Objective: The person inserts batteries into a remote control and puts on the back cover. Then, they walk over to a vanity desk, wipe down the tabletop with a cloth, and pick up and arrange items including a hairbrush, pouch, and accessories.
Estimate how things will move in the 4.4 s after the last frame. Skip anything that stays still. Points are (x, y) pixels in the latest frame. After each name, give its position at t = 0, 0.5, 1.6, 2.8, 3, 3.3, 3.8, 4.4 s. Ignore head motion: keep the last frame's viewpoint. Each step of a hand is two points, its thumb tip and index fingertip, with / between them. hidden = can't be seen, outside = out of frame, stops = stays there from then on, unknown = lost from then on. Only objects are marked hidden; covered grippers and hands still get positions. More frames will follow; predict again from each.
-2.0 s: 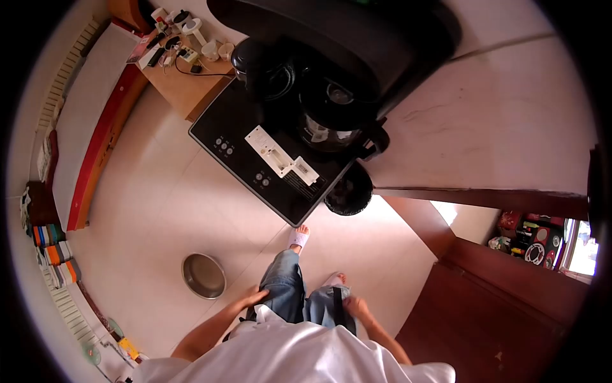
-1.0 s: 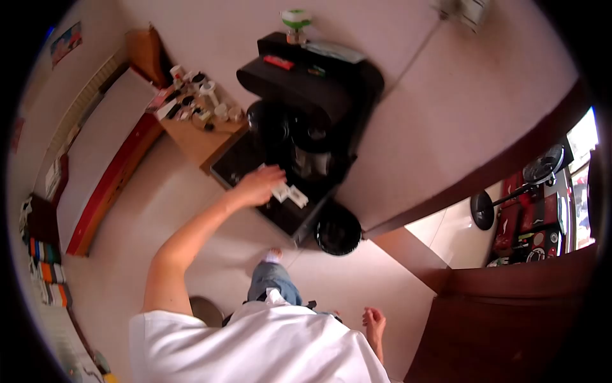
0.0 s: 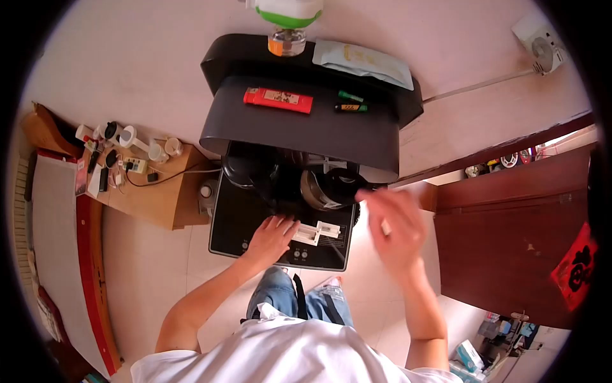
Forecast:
white remote control: (298, 233) (297, 231) (341, 260) (291, 295) (293, 301) (300, 306) (331, 294) (371, 284)
green and black battery: (351, 107) (351, 107) (351, 107) hidden hidden hidden (400, 293) (404, 306)
left hand: (287, 247)/(298, 221) (286, 243)/(290, 220) (346, 293)/(333, 251) (288, 339)/(292, 272) (281, 349)/(285, 285) (290, 356)/(296, 294) (344, 337)/(339, 275) (400, 328)/(393, 266)
right hand: (371, 205)/(365, 195) (362, 117)/(361, 108) (354, 264)/(357, 234) (350, 116)/(338, 100) (345, 114)/(340, 102) (355, 123)/(347, 109) (412, 310)/(421, 294) (410, 317)/(427, 312)

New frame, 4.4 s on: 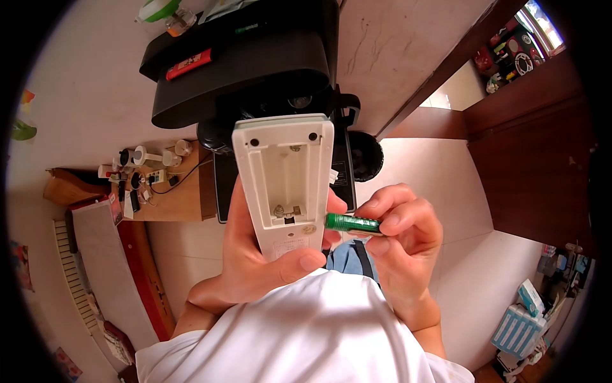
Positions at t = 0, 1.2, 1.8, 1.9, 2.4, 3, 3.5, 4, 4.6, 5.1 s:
white remote control: (286, 194) (265, 174) (337, 195) (336, 195) (335, 199) (333, 202) (286, 193) (215, 212) (227, 203) (228, 215)
green and black battery: (355, 224) (357, 225) (367, 214) (365, 207) (379, 199) (339, 186) (278, 172) (203, 198) (217, 189) (219, 209)
green and black battery: (249, 28) (249, 28) (249, 28) (249, 28) (249, 28) (249, 28) (249, 28) (247, 32) (248, 200) (291, 222)
left hand: (320, 251)/(291, 159) (328, 226)/(296, 142) (354, 248)/(325, 159) (353, 252)/(321, 158) (354, 257)/(325, 164) (346, 234)/(336, 167) (280, 184)/(298, 164) (203, 211)/(224, 188) (220, 208)/(222, 179) (233, 240)/(225, 185)
right hand: (363, 240)/(379, 227) (354, 253)/(392, 220) (351, 216)/(374, 174) (346, 212)/(369, 175) (368, 206)/(415, 181) (334, 193)/(350, 166) (317, 140)/(304, 108) (246, 32)/(244, 24) (228, 224)/(225, 191) (281, 238)/(276, 203)

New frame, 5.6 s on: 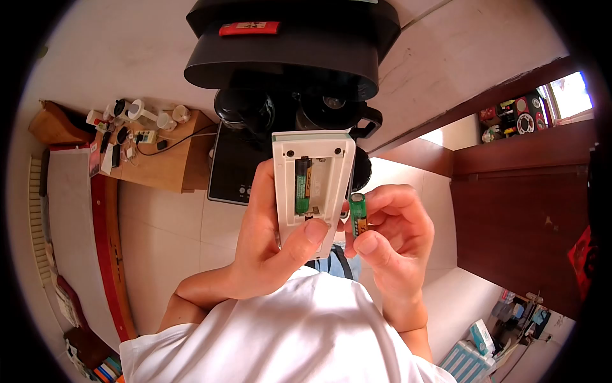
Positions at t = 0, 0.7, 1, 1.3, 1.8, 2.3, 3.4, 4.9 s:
white remote control: (311, 193) (326, 192) (337, 191) (329, 180) (297, 177) (275, 204) (316, 212) (316, 217)
white battery cover: (326, 174) (326, 174) (326, 174) (326, 174) (326, 174) (321, 170) (349, 194) (383, 177)
green and black battery: (303, 186) (321, 193) (336, 198) (324, 167) (294, 156) (275, 187) (328, 192) (322, 204)
green and black battery: (359, 216) (362, 210) (356, 193) (337, 169) (304, 158) (282, 188) hidden (329, 207)
left hand: (322, 225)/(309, 164) (334, 234)/(315, 166) (342, 233)/(327, 161) (343, 201)/(328, 155) (302, 176)/(307, 152) (277, 200)/(277, 189) (314, 222)/(326, 185) (328, 208)/(323, 203)
right hand: (356, 242)/(361, 198) (344, 232)/(377, 203) (337, 213)/(370, 191) (367, 203)/(380, 180) (383, 172)/(381, 175) (326, 180)/(329, 167) (352, 203)/(345, 188) (378, 184)/(389, 155)

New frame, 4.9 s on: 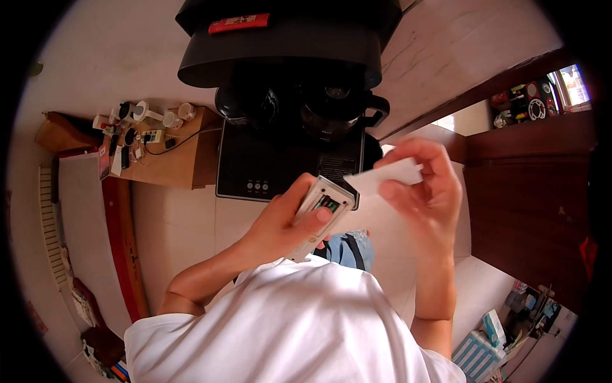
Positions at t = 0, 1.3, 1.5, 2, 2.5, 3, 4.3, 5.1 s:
white remote control: (318, 216) (326, 213) (326, 223) (330, 218) (329, 227) (332, 236) (357, 73) (494, 285)
white battery cover: (384, 177) (391, 206) (381, 209) (369, 214) (348, 215) (344, 226) hidden hidden
green and black battery: (324, 203) (335, 196) (335, 217) hidden hidden hidden hidden hidden
green and black battery: (332, 206) (344, 201) (343, 224) hidden hidden hidden hidden hidden
left hand: (329, 207)/(326, 200) (329, 218)/(336, 179) (338, 235)/(344, 197) (346, 226)/(341, 207) (340, 236)/(340, 207) (339, 250)/(340, 210) (292, 174)/(348, 161) (507, 272)/(504, 271)
right hand: (381, 183)/(392, 151) (399, 201)/(400, 185) (393, 196)/(393, 173) (378, 203)/(377, 184) (367, 208)/(362, 183) (357, 229)/(361, 213) (425, 95)/(393, 116) (479, 313)/(469, 302)

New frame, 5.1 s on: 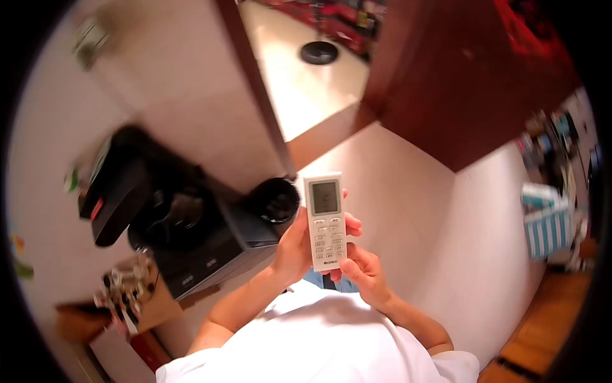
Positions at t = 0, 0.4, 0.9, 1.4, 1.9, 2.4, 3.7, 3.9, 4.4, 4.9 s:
white remote control: (326, 221) (512, 235) (561, 193) (569, 176) (557, 124) (534, 84) (507, 56) (507, 60) (489, 58) (479, 59)
left hand: (299, 202)/(342, 193) (521, 218)/(521, 225) (572, 188)/(567, 184) (574, 169)/(572, 170) (557, 119)/(558, 124) (535, 81)/(534, 82) (508, 55)/(504, 55) (509, 54)/(504, 55) (501, 71)/(500, 73) unknown
right hand: (343, 261)/(326, 258) (505, 259)/(497, 254) (552, 209)/(552, 206) (564, 188)/(564, 186) (559, 133)/(556, 131) (538, 90)/(536, 89) (512, 58)/(508, 59) (512, 63)/(508, 63) (491, 61)/(491, 62) (481, 59)/(480, 61)

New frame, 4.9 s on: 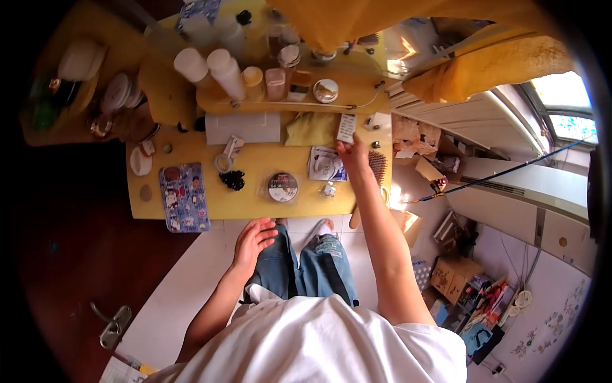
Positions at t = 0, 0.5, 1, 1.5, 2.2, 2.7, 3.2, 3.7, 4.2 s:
black scrunchie: (232, 179) (232, 179) (232, 179) (253, 206) (265, 222) (191, 250) (201, 235) (216, 186) hidden
pink carded hair clip: (233, 146) (233, 146) (233, 146) (233, 146) (233, 146) (233, 146) (235, 151) (241, 130) (246, 116)
translucent spiral hair tie: (223, 163) (223, 163) (223, 163) (223, 163) (223, 163) (223, 163) (223, 163) (223, 163) (221, 135)
right hand: (354, 132)/(346, 133) (323, 208)/(321, 195) (258, 200)/(248, 186) (255, 216)/(252, 206) (277, 221)/(276, 212) (240, 198)/(233, 186) (240, 148)/(229, 144) (250, 148)/(240, 132) (253, 140)/(246, 122)

